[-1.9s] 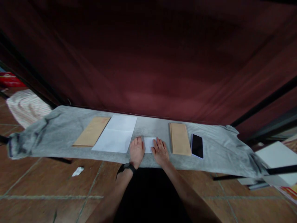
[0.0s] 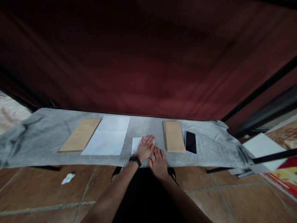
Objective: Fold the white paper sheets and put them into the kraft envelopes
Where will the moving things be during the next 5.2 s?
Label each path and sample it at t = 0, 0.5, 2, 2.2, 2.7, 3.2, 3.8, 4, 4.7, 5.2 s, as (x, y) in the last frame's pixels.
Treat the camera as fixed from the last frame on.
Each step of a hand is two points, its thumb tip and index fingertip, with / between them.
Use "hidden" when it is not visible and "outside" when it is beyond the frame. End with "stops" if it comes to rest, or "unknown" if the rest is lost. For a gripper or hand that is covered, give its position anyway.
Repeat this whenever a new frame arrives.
left hand: (153, 145)/(155, 139) (150, 157)/(152, 148) (144, 147)/(141, 139) (145, 148)/(142, 139) (147, 150)/(148, 142) (147, 150)/(148, 142) (145, 150)/(144, 141) (141, 148)/(139, 139) (137, 155)/(143, 150) (144, 154)/(146, 147)
right hand: (149, 160)/(151, 150) (152, 158)/(151, 150) (148, 146)/(149, 138) (149, 146)/(150, 138) (149, 146)/(150, 138) (150, 147)/(152, 139) (153, 142)/(150, 137) (153, 139)/(150, 138) (156, 153)/(149, 149) (147, 152)/(148, 143)

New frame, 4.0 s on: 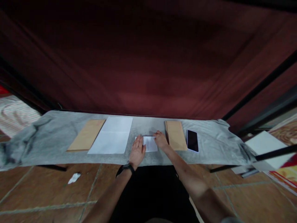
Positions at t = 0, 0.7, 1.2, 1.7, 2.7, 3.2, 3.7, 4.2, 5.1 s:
left hand: (144, 146)/(142, 137) (140, 154)/(146, 148) (147, 152)/(148, 145) (150, 148)/(147, 140) (149, 148)/(148, 140) (147, 149)/(146, 141) (148, 150)/(146, 141) (148, 150)/(146, 141) (158, 145)/(158, 139)
right hand: (156, 138)/(152, 136) (159, 151)/(152, 147) (150, 150)/(151, 142) (153, 148)/(153, 141) (157, 149)/(154, 146) (148, 146)/(149, 139) (149, 148)/(150, 140) (150, 159)/(151, 149) (151, 159)/(151, 150)

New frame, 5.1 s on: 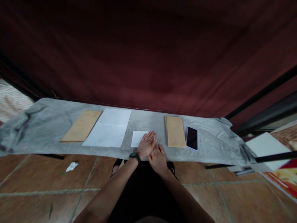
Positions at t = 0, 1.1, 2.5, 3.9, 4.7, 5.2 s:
left hand: (156, 141)/(156, 135) (145, 146)/(143, 137) (144, 146)/(141, 136) (141, 143)/(133, 134) (150, 145)/(151, 141) (151, 137)/(152, 131)
right hand: (148, 154)/(148, 146) (148, 155)/(149, 145) (153, 144)/(151, 143) (151, 155)/(146, 147) (148, 158)/(146, 148) (148, 157)/(145, 148)

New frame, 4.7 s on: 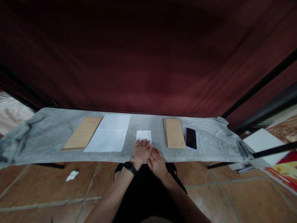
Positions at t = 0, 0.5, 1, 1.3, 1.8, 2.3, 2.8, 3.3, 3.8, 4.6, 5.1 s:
left hand: (150, 148)/(151, 143) (151, 140)/(152, 134) (148, 149)/(150, 141) (144, 155)/(147, 148) (140, 151)/(140, 144) (139, 152)/(140, 144) (141, 155)/(144, 148) (140, 159)/(144, 154) (145, 160)/(144, 152) (139, 153)/(141, 149) (148, 151)/(146, 142)
right hand: (149, 160)/(147, 151) (149, 159)/(146, 151) (149, 159)/(147, 151) (150, 160)/(146, 151) (150, 161)/(145, 153) (151, 160)/(150, 149) (151, 160)/(147, 152) (151, 151)/(148, 149) (148, 142)/(149, 133) (153, 135)/(153, 135) (157, 140)/(156, 138)

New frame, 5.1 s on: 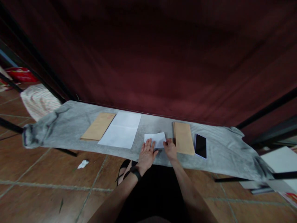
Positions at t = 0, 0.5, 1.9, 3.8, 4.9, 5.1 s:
brown kraft envelope: (99, 126) (99, 126) (98, 128) (120, 133) (141, 145) (146, 147)
left hand: (156, 152)/(155, 143) (154, 145)/(153, 138) (98, 133)/(87, 133) (124, 145)/(119, 146) (155, 162)/(153, 161) (153, 165)/(155, 148)
right hand: (165, 142)/(165, 140) (156, 144)/(155, 137) (159, 145)/(162, 138) (159, 145)/(163, 137) unknown

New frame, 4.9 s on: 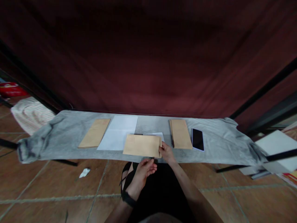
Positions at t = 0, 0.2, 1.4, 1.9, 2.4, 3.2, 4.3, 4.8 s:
folded white paper sheet: (154, 136) (154, 136) (154, 136) (154, 136) (154, 136) (154, 137) (155, 143) (160, 143)
brown kraft envelope: (140, 146) (144, 147) (154, 174) (153, 176) (143, 166) (125, 159) (139, 154) (144, 151)
left hand: (155, 160)/(152, 160) (153, 164)/(152, 146) (151, 186)/(163, 170) (149, 187)/(162, 173) (142, 175)/(149, 158) (131, 164)/(126, 149) (142, 161)/(143, 144) (145, 158)/(147, 142)

